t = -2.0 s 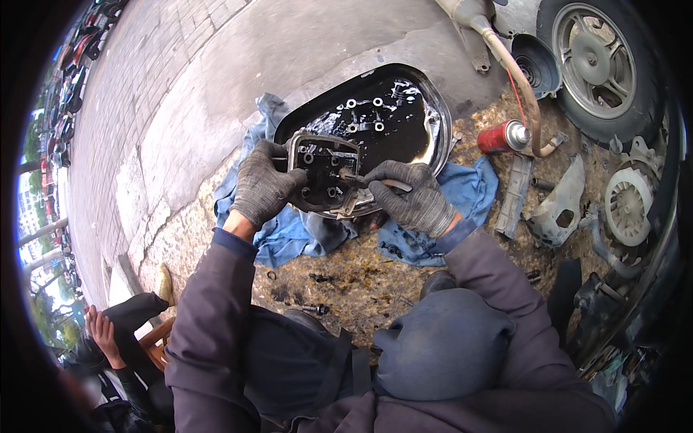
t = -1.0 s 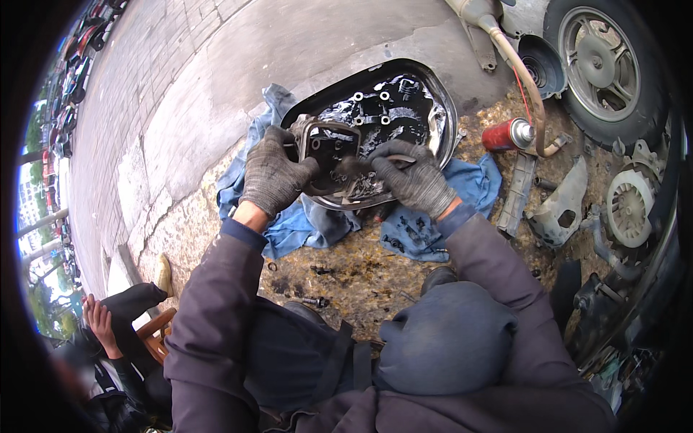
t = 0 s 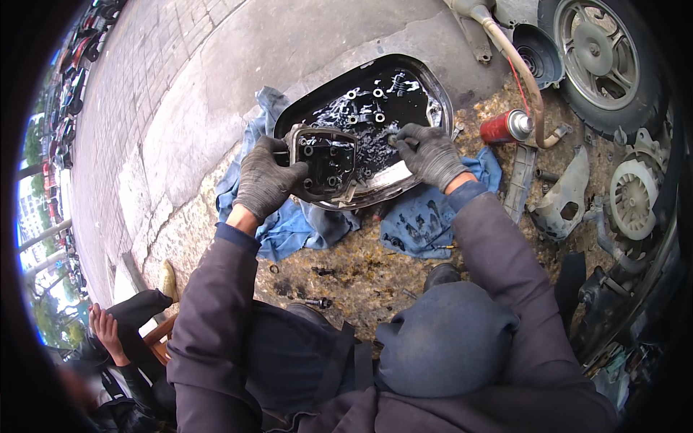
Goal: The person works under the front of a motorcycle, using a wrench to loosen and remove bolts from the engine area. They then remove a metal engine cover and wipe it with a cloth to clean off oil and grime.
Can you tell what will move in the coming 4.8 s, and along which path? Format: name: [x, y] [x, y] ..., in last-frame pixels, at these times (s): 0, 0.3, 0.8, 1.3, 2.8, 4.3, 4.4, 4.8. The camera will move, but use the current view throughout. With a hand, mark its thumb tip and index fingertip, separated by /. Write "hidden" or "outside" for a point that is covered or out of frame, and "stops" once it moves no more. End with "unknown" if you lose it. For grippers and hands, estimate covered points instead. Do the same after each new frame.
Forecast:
metal engine cylinder head: [323, 165] [326, 165] [332, 168] [328, 172] [332, 169] [159, 231] [160, 236] [183, 294]
small cleaning brush: [405, 141] [361, 171] [352, 141] [360, 157] [391, 148] [432, 114] stops
large light blue cloth: [276, 219] [276, 219] [276, 219] [276, 219] [276, 219] [241, 210] stops
left hand: [302, 165]/[285, 151] [303, 167]/[291, 156] [308, 167]/[299, 155] [303, 167]/[298, 159] [318, 170]/[296, 154] [160, 241]/[145, 231] [161, 250]/[147, 241] [181, 307]/[172, 304]
right hand: [394, 145]/[398, 141] [360, 171]/[356, 169] [357, 133]/[353, 135] [346, 171]/[342, 156] [395, 154]/[394, 150] [300, 249]/[297, 222] [297, 254]/[292, 225] [289, 278]/[293, 267]

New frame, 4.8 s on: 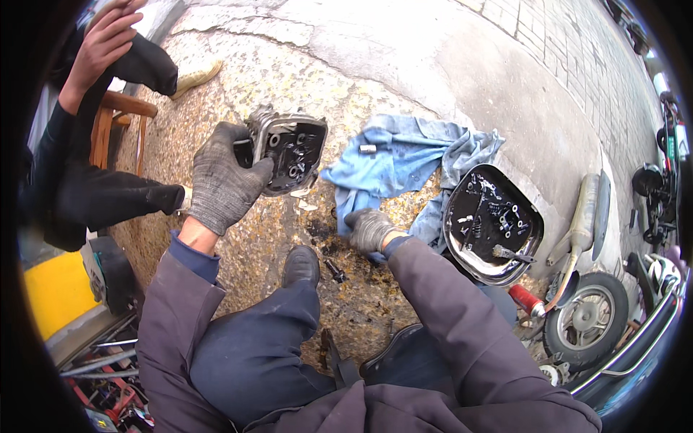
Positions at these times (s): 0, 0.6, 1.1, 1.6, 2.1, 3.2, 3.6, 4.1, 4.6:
metal engine cylinder head: [288, 153] [241, 211] [234, 232] [234, 225] [210, 266] [187, 411] outside outside outside
large light blue cloth: [398, 165] [403, 172] [396, 183] [370, 171] [360, 202] [335, 213] stops
left hand: [266, 161]/[248, 137] [221, 232]/[200, 211] [219, 249]/[199, 232] [217, 240]/[196, 226] [198, 274]/[184, 268] [188, 414]/[192, 414] outside outside outside
right hand: [347, 236]/[351, 228] [376, 190]/[370, 181] [387, 172]/[388, 163] [333, 54]/[320, 47] outside [130, 353]/[134, 355] [139, 392]/[135, 388] [188, 428]/[183, 420] [200, 413]/[199, 412]

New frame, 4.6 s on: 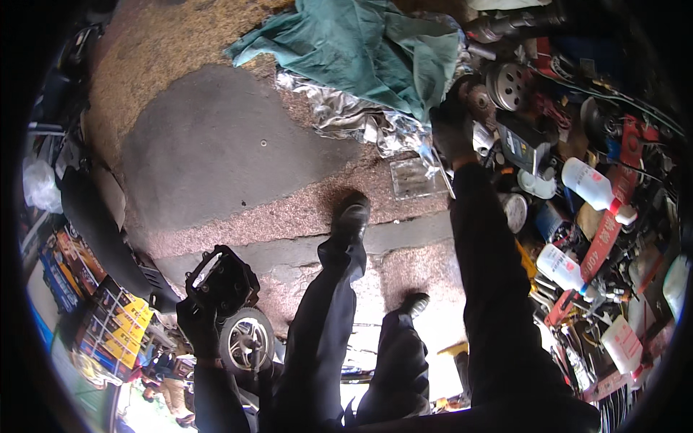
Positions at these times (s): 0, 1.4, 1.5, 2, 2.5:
metal engine cylinder head: [223, 281] [480, 401] [477, 395] [456, 393] [428, 408]
green cloth: [357, 52] outside outside [436, 417] [412, 407]
left hand: [211, 300]/[201, 297] [480, 407]/[493, 398] [478, 400]/[488, 391] [460, 395]/[470, 389] [433, 410]/[437, 403]
right hand: [432, 119]/[436, 116] outside outside outside outside

